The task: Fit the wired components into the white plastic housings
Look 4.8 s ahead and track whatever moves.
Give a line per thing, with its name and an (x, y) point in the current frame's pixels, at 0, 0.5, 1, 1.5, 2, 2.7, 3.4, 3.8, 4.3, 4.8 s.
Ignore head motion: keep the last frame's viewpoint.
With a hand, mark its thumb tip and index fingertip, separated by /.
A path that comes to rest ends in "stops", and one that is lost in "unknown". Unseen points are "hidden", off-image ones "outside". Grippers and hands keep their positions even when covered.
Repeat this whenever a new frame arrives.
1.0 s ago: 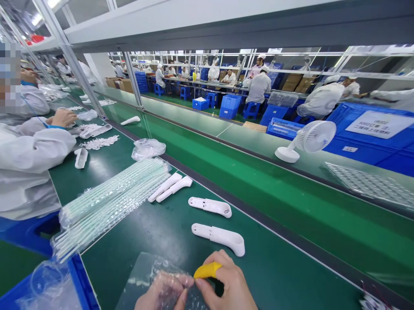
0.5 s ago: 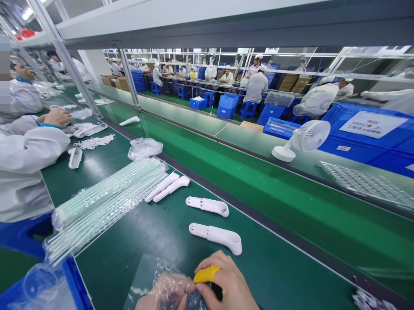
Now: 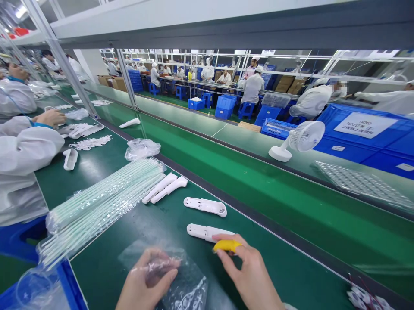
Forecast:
clear plastic sheet of small pads: (159, 262) (161, 244) (161, 244) (161, 244) (161, 244) (161, 244) (161, 244) (179, 272) (174, 274) (172, 282)
white plastic housing: (211, 233) (214, 254) (220, 271) (222, 273) (222, 274) (221, 276) (199, 224) (202, 220) stops
right hand: (218, 250)/(213, 258) (232, 261)/(228, 268) (250, 265)/(243, 265) (271, 286)/(237, 265) (269, 275)/(241, 265) (244, 276)/(236, 255) (220, 228)/(215, 216) (202, 241)/(203, 226) (190, 258)/(191, 258) (188, 255)/(185, 260)

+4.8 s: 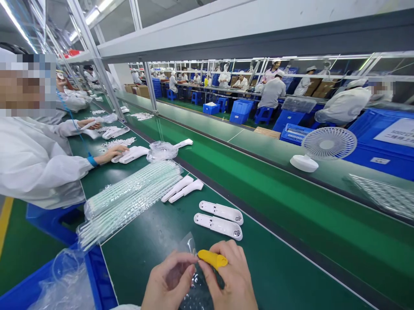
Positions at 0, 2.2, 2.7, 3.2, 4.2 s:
clear plastic sheet of small pads: (191, 280) (183, 260) (183, 260) (188, 273) (198, 298)
white plastic housing: (186, 190) outside (267, 273) (284, 243) (277, 241)
right hand: (207, 256)/(203, 261) outside outside/(278, 309) (305, 260)/(300, 247) (212, 281)/(213, 284)

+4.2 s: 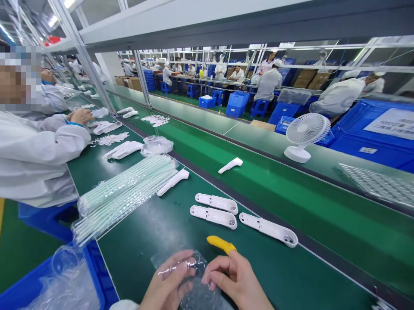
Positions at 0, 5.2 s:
clear plastic sheet of small pads: (194, 284) (186, 251)
white plastic housing: (231, 164) (278, 254)
left hand: (185, 261)/(190, 256) (171, 219)/(166, 214)
right hand: (207, 268)/(208, 271) (300, 272)/(298, 255)

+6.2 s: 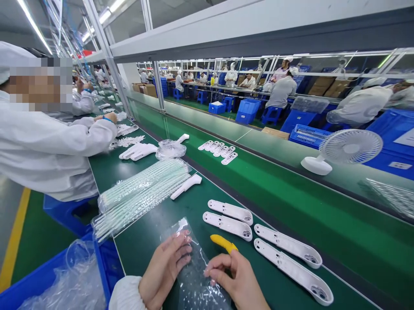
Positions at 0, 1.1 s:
right hand: (209, 266)/(210, 268) (222, 229)/(218, 231)

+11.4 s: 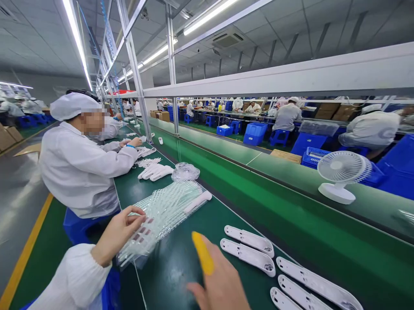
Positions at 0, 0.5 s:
long clear strip with pale green pieces: (144, 234) (149, 226)
left hand: (149, 213)/(143, 215) (150, 214)/(145, 206)

